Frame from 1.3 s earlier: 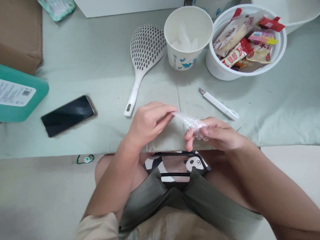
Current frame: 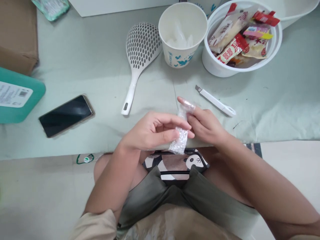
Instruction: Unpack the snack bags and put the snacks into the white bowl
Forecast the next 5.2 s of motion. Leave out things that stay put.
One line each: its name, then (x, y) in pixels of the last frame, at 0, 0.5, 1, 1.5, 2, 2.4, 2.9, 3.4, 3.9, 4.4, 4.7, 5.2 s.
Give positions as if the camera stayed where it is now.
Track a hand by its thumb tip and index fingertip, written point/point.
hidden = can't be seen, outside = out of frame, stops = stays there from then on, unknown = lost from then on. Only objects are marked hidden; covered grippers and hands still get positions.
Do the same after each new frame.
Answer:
narrow strip of clear plastic wrap: (181, 130) (179, 114) (183, 114) (185, 112) (183, 120) (177, 110) (182, 110) (180, 109) (183, 115) (180, 111) (178, 101) (168, 91)
left hand: (185, 135)/(191, 130) (170, 118)/(179, 87) (177, 122)/(181, 96) (184, 126)/(188, 115) (187, 123)/(192, 115) (181, 113)/(180, 101) (188, 107)/(183, 111) (184, 105)/(176, 105) (192, 114)/(188, 115) (186, 104)/(182, 110) (178, 100)/(179, 101) (170, 89)/(169, 94)
right hand: (184, 117)/(172, 102) (180, 129)/(166, 128) (183, 123)/(167, 111) (183, 123)/(178, 130) (187, 125)/(183, 136) (189, 119)/(183, 108) (183, 115)/(183, 113) (182, 114)/(182, 110) (183, 114)/(186, 115) (182, 111)/(183, 108) (174, 104)/(178, 103) (163, 95)/(165, 95)

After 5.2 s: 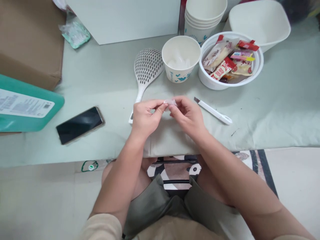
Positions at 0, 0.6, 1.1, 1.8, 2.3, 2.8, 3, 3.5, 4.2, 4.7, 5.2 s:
narrow strip of clear plastic wrap: (170, 103) (171, 92) hidden hidden hidden hidden hidden hidden hidden hidden hidden
white slotted strainer spoon: (146, 77) (146, 77) (146, 77) (143, 79) (77, 65) (57, 46) (55, 40) (59, 16) (71, 47) (103, 84) (141, 77)
mint green snack packet: (77, 34) (77, 34) (77, 34) (77, 34) (77, 34) (77, 34) (77, 34) (77, 34) (74, 56) (94, 99) (94, 93)
wide sheet of clear plastic wrap: (73, 31) (73, 31) (73, 31) (73, 31) (73, 31) (73, 31) (73, 31) (73, 31) (74, 56) (94, 101) (94, 92)
left hand: (172, 102)/(171, 105) (142, 91)/(140, 93) (135, 91)/(139, 95) (137, 115)/(135, 117) (104, 98)/(102, 109) (69, 85)/(84, 88) (64, 86)/(75, 79) (69, 91)/(82, 81) (60, 93)/(75, 79) (50, 98)/(59, 83) (59, 87)/(69, 83)
right hand: (166, 106)/(168, 106) (167, 94)/(174, 99) (173, 81)/(179, 86) (159, 111)/(155, 110) (89, 118)/(107, 121) (76, 91)/(87, 96) (78, 77)/(81, 81) (76, 45)/(71, 48) (90, 75)/(87, 75) (109, 118)/(121, 123) (129, 113)/(142, 120)

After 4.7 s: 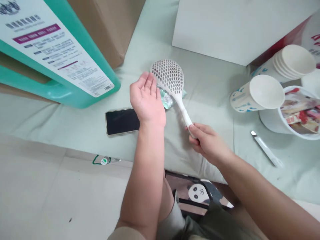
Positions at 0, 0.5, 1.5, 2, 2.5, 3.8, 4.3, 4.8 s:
white slotted strainer spoon: (172, 84) (214, 91) (210, 88) stops
mint green snack packet: (167, 97) (184, 95) (173, 93) (238, 128) (265, 138) (269, 137) (268, 140) (255, 128)
wide sheet of clear plastic wrap: (167, 99) (185, 94) (172, 91) (239, 127) (267, 138) (271, 137) (270, 141) (256, 133)
white utility knife: (267, 149) (267, 149) (267, 149) (267, 149) (267, 149) (287, 148) (269, 151) (256, 149)
left hand: (135, 81)/(146, 70) (160, 77)/(170, 77) (141, 77)/(155, 88) (236, 116)/(230, 113) (256, 141)/(249, 135) (256, 134)/(241, 126) (254, 130)/(245, 126) (240, 114)/(240, 116)
right hand: (184, 123)/(185, 131) (209, 126)/(205, 134) (175, 104)/(180, 92) (220, 137)/(231, 125) (247, 151)/(248, 140) (277, 148)/(264, 152) (250, 148)/(238, 153) (235, 146)/(232, 150)

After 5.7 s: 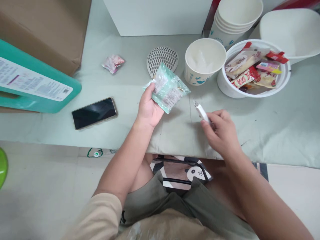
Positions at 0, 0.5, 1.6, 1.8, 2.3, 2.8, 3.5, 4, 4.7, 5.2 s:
mint green snack packet: (167, 88) (190, 110) (192, 123) (193, 130) (198, 127) (200, 133) (198, 112) (201, 108) (198, 107) (203, 112)
wide sheet of clear plastic wrap: (166, 87) (191, 108) (189, 133) (190, 141) (189, 135) (192, 137) (200, 108) (207, 99) (180, 108) (190, 112)
white utility knife: (205, 116) (220, 117) stops
left hand: (155, 79)/(162, 85) (192, 99)/(190, 104) (195, 117)/(196, 104) (201, 122)/(202, 112) (203, 129)/(201, 123) (204, 138)/(201, 129) (203, 111)/(195, 104) (198, 120)/(186, 121) (166, 89)/(162, 97) (187, 101)/(177, 102)
right hand: (201, 122)/(199, 121) (203, 120)/(208, 106) (206, 122)/(210, 109) (209, 120)/(207, 112) (217, 113)/(216, 114) (217, 111)/(215, 117) (204, 117)/(200, 111) (197, 117)/(196, 114) (199, 115)/(197, 114) (215, 116)/(214, 117)

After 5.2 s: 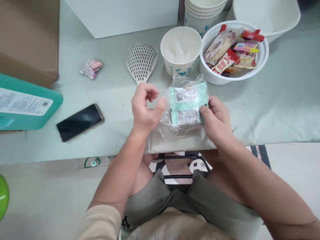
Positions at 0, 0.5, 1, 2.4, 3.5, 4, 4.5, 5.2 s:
mint green snack packet: (189, 104) (187, 108) (188, 102) (203, 88) (190, 107) (204, 99) (241, 65) (254, 50)
wide sheet of clear plastic wrap: (175, 107) (167, 101) (172, 100) (180, 99) (177, 102) (169, 100) (173, 87) (175, 86)
left hand: (166, 95)/(157, 98) (156, 77)/(154, 90) (169, 97)/(165, 104) (156, 99)/(155, 97) (163, 102)/(177, 92) (154, 100)/(168, 86) (150, 100)/(164, 83) (149, 100)/(163, 83)
right hand: (200, 107)/(199, 107) (198, 109)/(196, 109) (200, 104)/(200, 104) (209, 93)/(210, 84) (188, 114)/(193, 106) (209, 100)/(198, 99) (255, 72)/(260, 60) (259, 68)/(269, 57)

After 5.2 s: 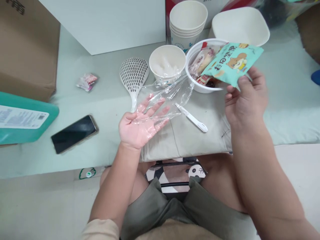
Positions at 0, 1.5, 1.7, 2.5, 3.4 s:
mint green snack packet: (233, 64) (223, 57) stops
wide sheet of clear plastic wrap: (162, 99) (160, 104) (161, 111) (164, 116) (185, 129)
left hand: (138, 112)/(151, 96) (135, 123)/(147, 93) (138, 125)/(152, 96) (123, 122)/(131, 86) (144, 113)/(177, 128)
right hand: (238, 79)/(246, 70) (186, 112)/(188, 102) (177, 117)/(176, 117) (217, 100)/(214, 96) (228, 115)/(227, 121)

